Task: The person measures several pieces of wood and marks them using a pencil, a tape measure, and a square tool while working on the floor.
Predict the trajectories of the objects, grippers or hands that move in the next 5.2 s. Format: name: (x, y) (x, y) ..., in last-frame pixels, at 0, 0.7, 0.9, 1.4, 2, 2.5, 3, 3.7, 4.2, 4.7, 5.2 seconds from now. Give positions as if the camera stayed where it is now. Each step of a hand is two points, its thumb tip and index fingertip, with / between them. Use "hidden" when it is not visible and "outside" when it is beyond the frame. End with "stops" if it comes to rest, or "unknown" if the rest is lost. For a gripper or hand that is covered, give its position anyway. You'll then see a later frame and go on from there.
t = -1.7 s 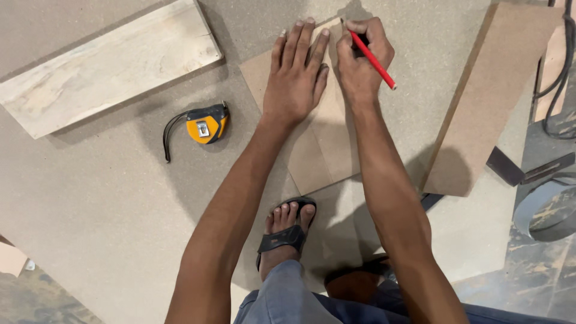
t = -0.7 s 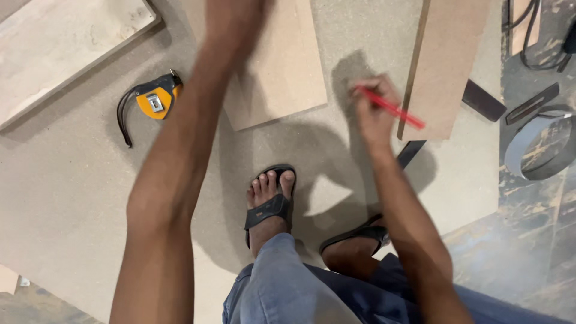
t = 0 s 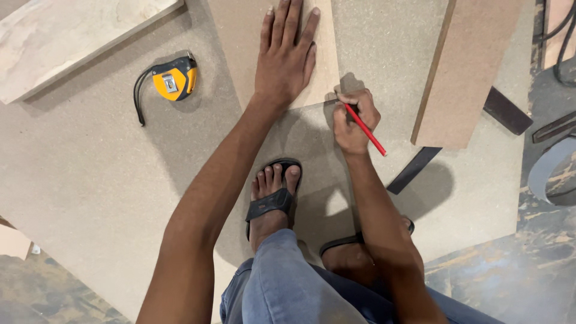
red pencil: (363, 126) (367, 126) (367, 124) (337, 63) (375, 46) (337, 87) (390, 41) (344, 50) (402, 60) (382, 55) (371, 51)
square brown MDF board: (275, 36) (273, 37) (272, 37) (264, 28) (267, 1) (288, 11) (308, 7) (269, 20) (255, 68) stops
pale wooden plank: (72, 34) (72, 34) (72, 34) (72, 34) (72, 34) (72, 34) (72, 34) (42, 14) (257, 19) (277, 17) (273, 19)
yellow and black tape measure: (174, 80) (174, 80) (174, 80) (174, 80) (174, 80) (157, 95) (139, 145) (126, 140) stops
left hand: (314, 47)/(314, 10) (312, 48)/(313, 12) (312, 48)/(313, 11) (280, 92)/(243, 64) (308, 86)/(314, 65) (187, 103)/(155, 71) (164, 134)/(125, 118) (104, 48)/outside (288, 54)/outside (264, 67)/(211, 8) (228, 90)/(159, 44)
right hand: (345, 105)/(343, 100) (345, 104)/(344, 100) (343, 104)/(343, 99) (341, 43)/(342, 25) (354, 31)/(362, 19) (324, 75)/(314, 63) (376, 24)/outside (329, 25)/outside (404, 26)/(410, 10) (362, 26)/(388, 2) (341, 40)/outside

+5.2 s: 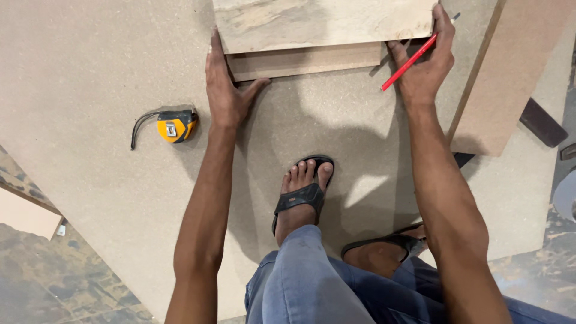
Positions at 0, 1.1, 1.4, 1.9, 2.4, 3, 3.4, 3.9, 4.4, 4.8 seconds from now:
left hand: (269, 85)/(214, 35) (265, 79)/(212, 48) (266, 79)/(213, 48) (265, 80)/(220, 44) (264, 78)/(220, 44) (265, 79)/(217, 43) (242, 67)/(220, 43) (243, 65)/(219, 42) (232, 30)/(220, 44) (236, 30)/(218, 45)
right hand: (388, 42)/(437, 5) (384, 47)/(430, 15) (384, 51)/(429, 16) (384, 52)/(427, 18) (383, 51)/(424, 18) (383, 50)/(426, 18) (382, 52)/(425, 20) (381, 48)/(423, 18) (399, 41)/(427, 16) (401, 38)/(428, 17)

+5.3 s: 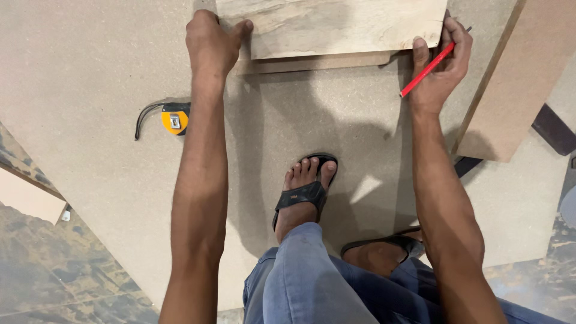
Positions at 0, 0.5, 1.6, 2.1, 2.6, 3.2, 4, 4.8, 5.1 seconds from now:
red pencil: (434, 63) (432, 63) (278, 67) (276, 68) (282, 72) (280, 64) (279, 60) (412, 57) (440, 57)
pale wooden plank: (330, 22) (333, 22) (297, 14) (297, 12) (331, 14) (329, 9) (330, 5) (330, 10) (330, 11)
left hand: (249, 24)/(226, 37) (253, 24)/(235, 39) (233, 55)/(214, 45) (228, 28)/(212, 19) (241, 14)/outside (240, 45)/(223, 36) (240, 40)/(226, 46) stops
right hand: (416, 40)/(444, 21) (420, 40)/(448, 20) (272, 50)/(265, 38) (271, 52)/(263, 41) (278, 55)/(273, 41) (281, 44)/(272, 35) (283, 42)/(271, 27) (433, 8)/outside (445, 25)/(451, 9)

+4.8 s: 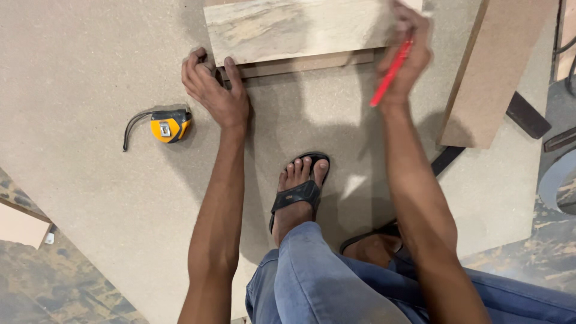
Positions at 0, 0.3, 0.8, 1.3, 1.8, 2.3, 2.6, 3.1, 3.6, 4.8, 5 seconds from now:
red pencil: (394, 68) (418, 67) (439, 43) (437, 33) (460, 66) (399, 40) (397, 62) (368, 81) (421, 42) (435, 35) (433, 39)
pale wooden plank: (315, 27) (316, 28) (314, 24) (312, 16) (324, 21) (304, 21) (317, 42) (326, 37) stops
yellow and black tape measure: (170, 125) (170, 125) (170, 125) (170, 125) (190, 132) (179, 126) (238, 115) (331, 73) (274, 45) (270, 43) (269, 44)
left hand: (229, 58)/(217, 64) (231, 56)/(217, 62) (206, 40)/(187, 32) (210, 62)/(200, 41) (211, 141)/(179, 121) (206, 125)/(169, 114) (257, 122)/(225, 99) (347, 83)/(335, 55) (288, 50)/(289, 21) (276, 51)/(285, 32) (275, 52)/(284, 33)
right hand: (410, 24)/(397, 12) (421, 39)/(425, 25) (442, 22)/(434, 13) (436, 8)/(438, 21) (466, 30)/(467, 19) (397, 28)/(411, 12) (382, 60)/(403, 34) (349, 72)/(351, 54) (429, 18)/(434, 26) (394, 33)/(395, 31) (396, 33)/(393, 29)

